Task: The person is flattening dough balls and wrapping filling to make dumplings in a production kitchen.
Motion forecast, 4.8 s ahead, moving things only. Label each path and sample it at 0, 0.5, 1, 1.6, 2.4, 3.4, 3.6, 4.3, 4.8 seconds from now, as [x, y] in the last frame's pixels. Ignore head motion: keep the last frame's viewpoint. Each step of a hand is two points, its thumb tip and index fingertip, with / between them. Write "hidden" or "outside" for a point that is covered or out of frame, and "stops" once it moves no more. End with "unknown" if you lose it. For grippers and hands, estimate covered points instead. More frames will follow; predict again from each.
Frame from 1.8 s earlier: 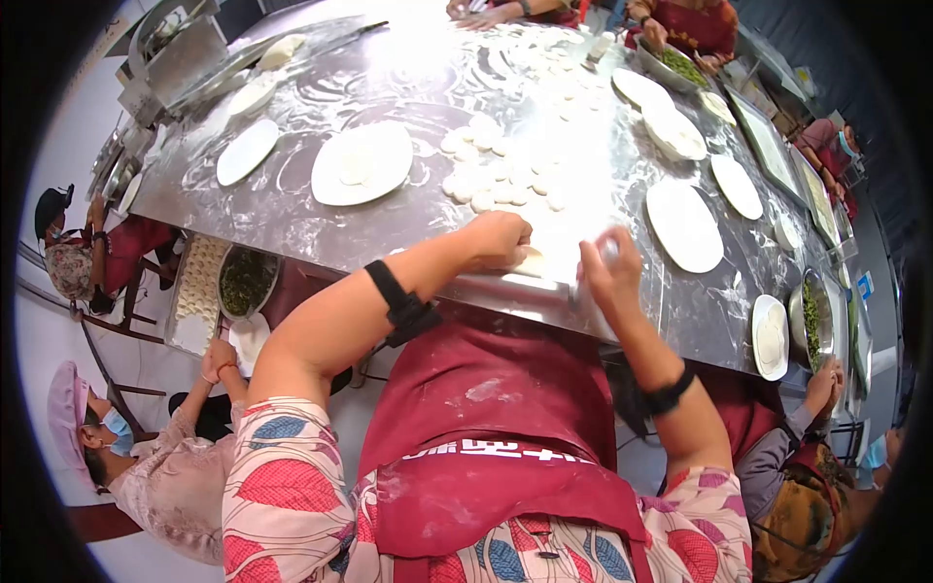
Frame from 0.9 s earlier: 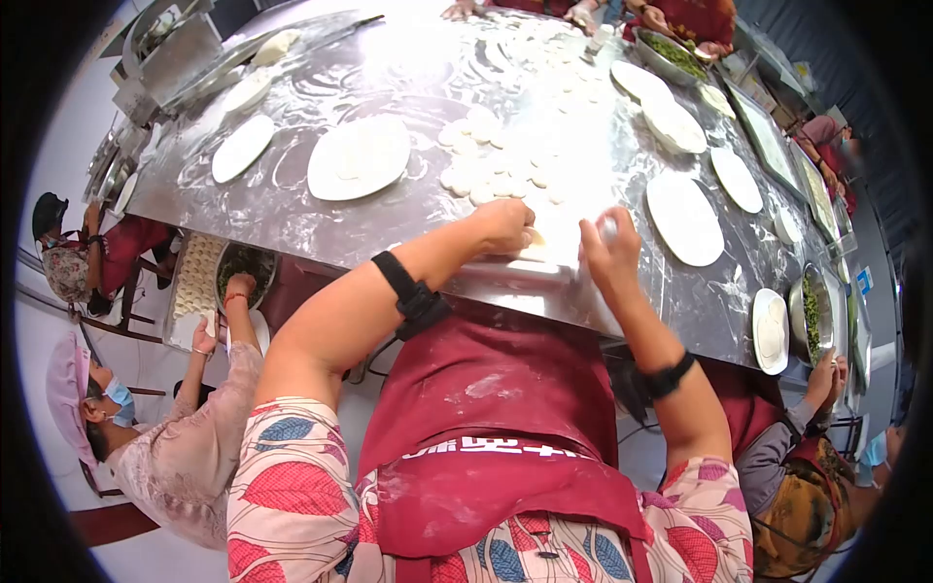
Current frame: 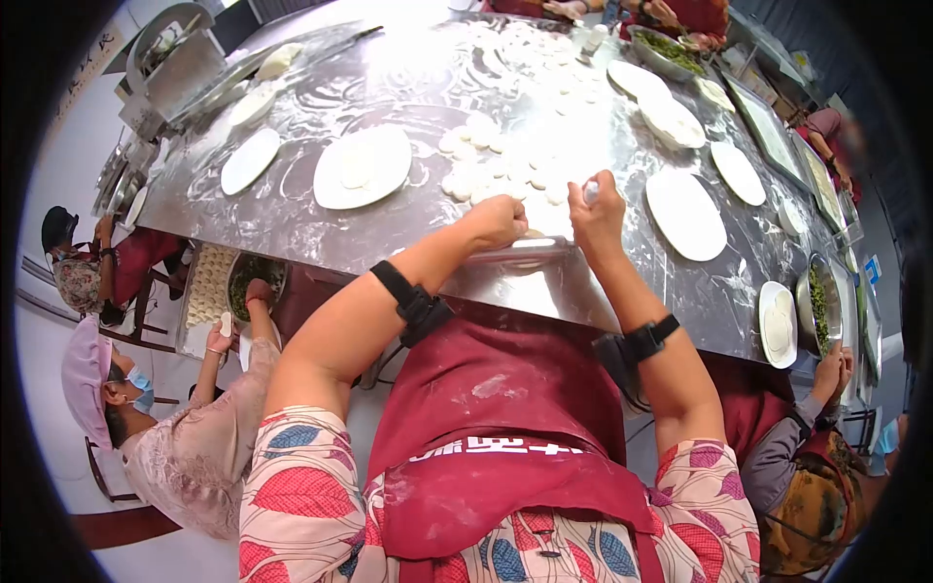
steel rolling pin with handle: [513, 251] [517, 254] [480, 279] [499, 282] [505, 289] [508, 286] [514, 254] [501, 288] [513, 296]
round dough wrapper: [531, 233] [529, 233] [414, 163] [356, 171] stops
round dough wrapper: hidden hidden hidden [512, 190] [508, 241] [514, 259] [519, 240] [519, 260] [561, 225]
left hand: [519, 229]/[518, 230] [520, 231]/[511, 231] [405, 151]/[406, 154] [499, 208]/[507, 199] [508, 242]/[503, 227] [511, 242]/[511, 239] [516, 236]/[515, 233] [519, 250]/[519, 240] [552, 214]/[549, 208]
right hand: [570, 185]/[587, 185] [575, 195]/[590, 199] [579, 242]/[593, 249] [579, 248]/[594, 254] [580, 255]/[594, 260] [581, 249]/[592, 250] [569, 191]/[584, 193] [580, 264]/[593, 267] [580, 274]/[594, 280]

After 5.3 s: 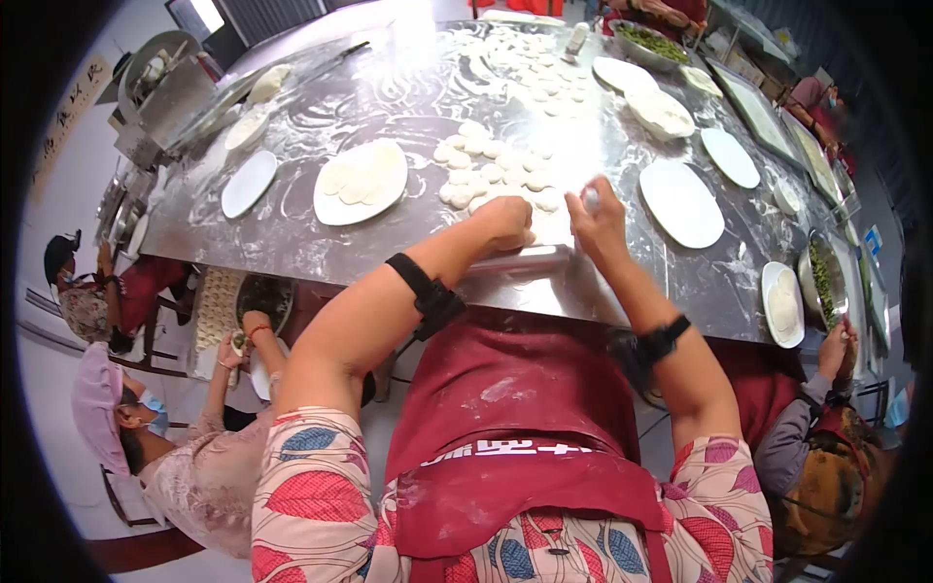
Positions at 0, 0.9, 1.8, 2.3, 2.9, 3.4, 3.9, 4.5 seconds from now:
steel rolling pin with handle: [513, 262] [514, 254] [509, 279] [505, 289] [491, 285] [504, 292] [510, 282] [511, 264]
round dough wrapper: [528, 239] [531, 233] [528, 248] [522, 246] [381, 171] stops
round dough wrapper: hidden hidden hidden hidden [460, 197] [505, 247] [514, 252] [517, 245]
left hand: [529, 237]/[520, 232] [524, 231]/[518, 231] [516, 242]/[516, 237] [518, 239]/[513, 231] [449, 196]/[439, 185] [505, 236]/[507, 229] [511, 242]/[507, 240] [508, 243]/[506, 241]
right hand: [569, 197]/[584, 198] [564, 186]/[578, 184] [577, 230]/[594, 229] [582, 256]/[595, 257] [581, 253]/[595, 255] [581, 258]/[595, 258] [579, 222]/[592, 224] [573, 201]/[586, 198]

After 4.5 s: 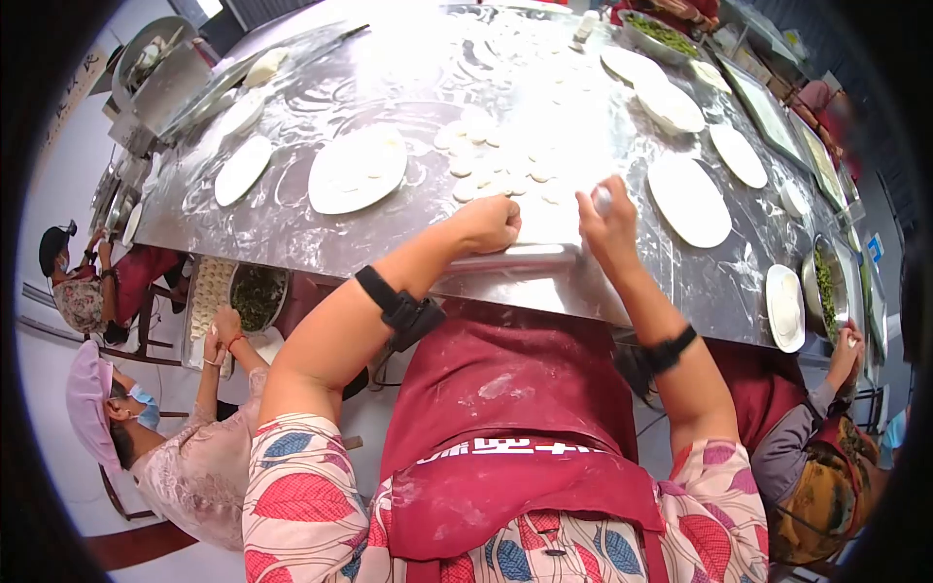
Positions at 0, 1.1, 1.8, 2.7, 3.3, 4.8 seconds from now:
steel rolling pin with handle: [513, 258] [511, 260] [512, 257] [514, 285] [518, 256] [510, 294]
round dough wrapper: [519, 238] [520, 239] [526, 236] [533, 251] [536, 237] [522, 232]
left hand: [510, 235]/[508, 233] [520, 244]/[512, 235] [523, 234]/[512, 233] [527, 244]/[519, 243] [524, 234]/[521, 230] [532, 220]/[528, 214]
right hand: [580, 194]/[594, 192] [580, 195]/[594, 195] [577, 188]/[594, 188] [588, 241]/[602, 240] [579, 191]/[596, 191] [588, 264]/[604, 267]

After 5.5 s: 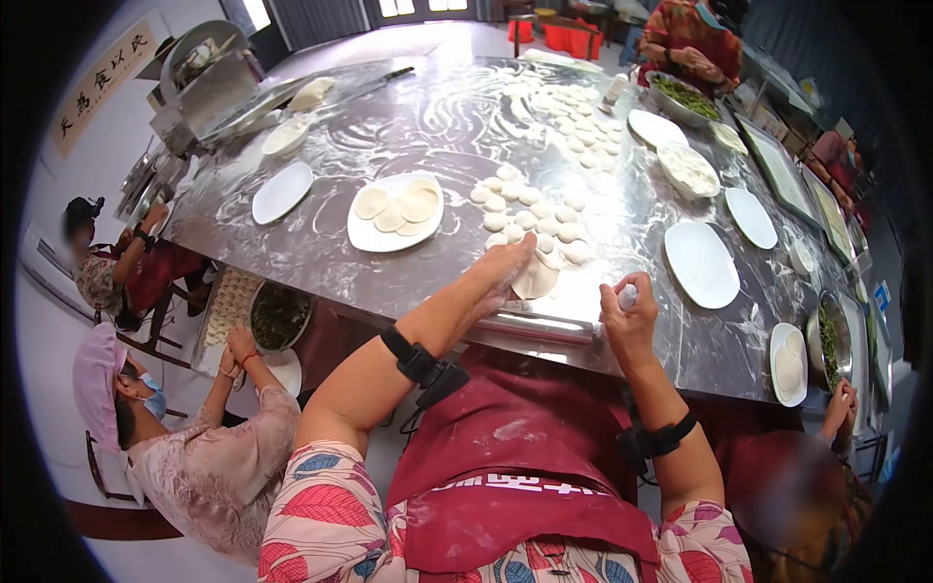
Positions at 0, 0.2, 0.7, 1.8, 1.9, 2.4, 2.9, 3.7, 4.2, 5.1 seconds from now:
steel rolling pin with handle: [531, 326] [532, 325] [538, 324] [539, 322] [540, 322] [538, 323] [540, 316] [538, 307] [538, 340] [532, 308]
round dough wrapper: [535, 278] [549, 274] [572, 290] [588, 288] [588, 289] [586, 290] [584, 284] [556, 286] [552, 296] [411, 208]
left hand: [540, 240]/[548, 255] [557, 263]/[560, 260] [582, 263]/[582, 281] [580, 289]/[580, 288] [576, 284]/[579, 285] [581, 300]/[574, 289] [580, 282]/[575, 282] [547, 276]/[545, 273] [549, 283]/[542, 276] [512, 324]/[511, 295]
right hand: [604, 287]/[620, 289] [603, 287]/[620, 289] [592, 295]/[616, 282] [592, 292]/[610, 270] [593, 291]/[610, 269] [595, 290]/[608, 270] [595, 287]/[607, 269] [598, 274]/[612, 276] [599, 327]/[613, 328] [662, 255]/[657, 255]

